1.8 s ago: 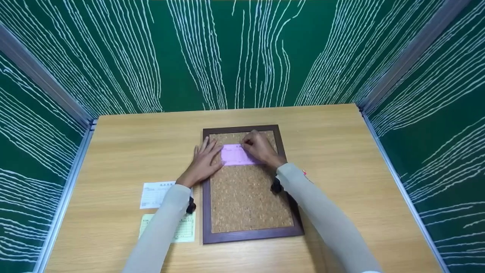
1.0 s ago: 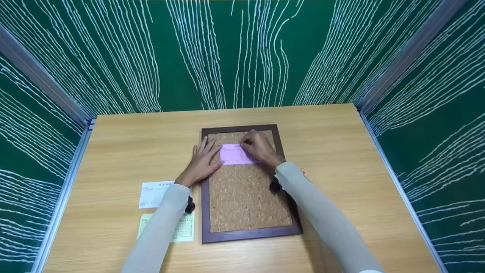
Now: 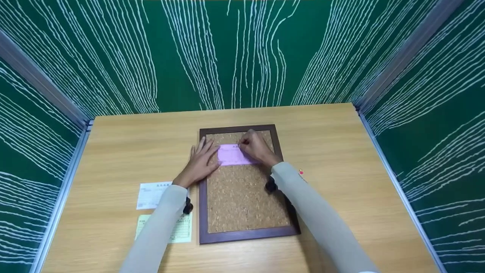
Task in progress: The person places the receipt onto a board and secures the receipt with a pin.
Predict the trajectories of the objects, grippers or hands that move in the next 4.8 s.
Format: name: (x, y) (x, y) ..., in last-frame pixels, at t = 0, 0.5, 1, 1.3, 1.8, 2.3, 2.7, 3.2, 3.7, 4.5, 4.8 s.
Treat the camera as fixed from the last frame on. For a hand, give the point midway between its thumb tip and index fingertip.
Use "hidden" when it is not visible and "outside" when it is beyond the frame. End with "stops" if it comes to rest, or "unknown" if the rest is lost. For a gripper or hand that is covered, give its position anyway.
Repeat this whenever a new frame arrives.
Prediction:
right hand: (249, 144) (249, 146) (249, 147) (249, 145) (249, 143) (249, 144) (249, 143) (256, 137) (264, 138) (282, 141) (286, 145)

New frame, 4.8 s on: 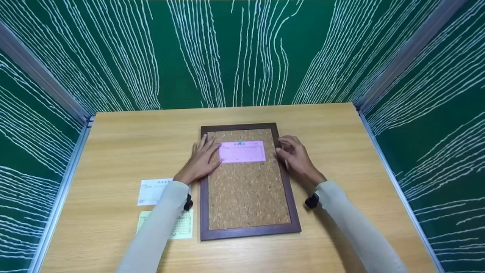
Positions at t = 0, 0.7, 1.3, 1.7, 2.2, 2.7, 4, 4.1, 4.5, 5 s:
left hand: (232, 149) (231, 149) (231, 149) (231, 149) (217, 149) (199, 159) (171, 174) (169, 175) (162, 179) (156, 179)

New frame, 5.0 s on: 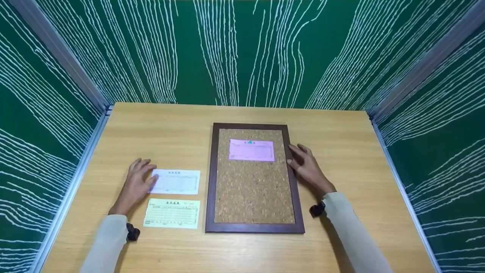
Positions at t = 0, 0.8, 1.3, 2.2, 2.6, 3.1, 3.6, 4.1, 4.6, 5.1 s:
white receipt: (174, 182) (174, 179) (174, 176) (173, 178) (174, 175) (174, 172) (176, 166) (180, 160) (182, 160) (185, 161)
left hand: (166, 169) (164, 171) (163, 170) (162, 163) (161, 160) (160, 159) (160, 156) (162, 151) (164, 151) (168, 151)

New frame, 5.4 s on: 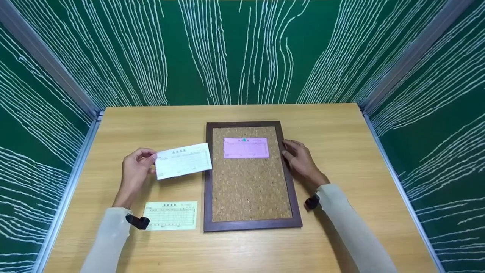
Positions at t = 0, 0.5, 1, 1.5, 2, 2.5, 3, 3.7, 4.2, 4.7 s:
white receipt: (183, 162) (186, 161) (187, 161) (189, 161) (191, 161) (195, 160) (198, 160) (208, 159) (219, 155) (232, 157)
left hand: (166, 153) (168, 153) (171, 153) (173, 153) (175, 153) (178, 152) (182, 151) (192, 149) (203, 147) (217, 148)
right hand: (293, 144) (287, 147) (272, 152) (253, 156) (243, 158) (238, 162) (236, 163) (244, 163) (254, 160) (266, 164)

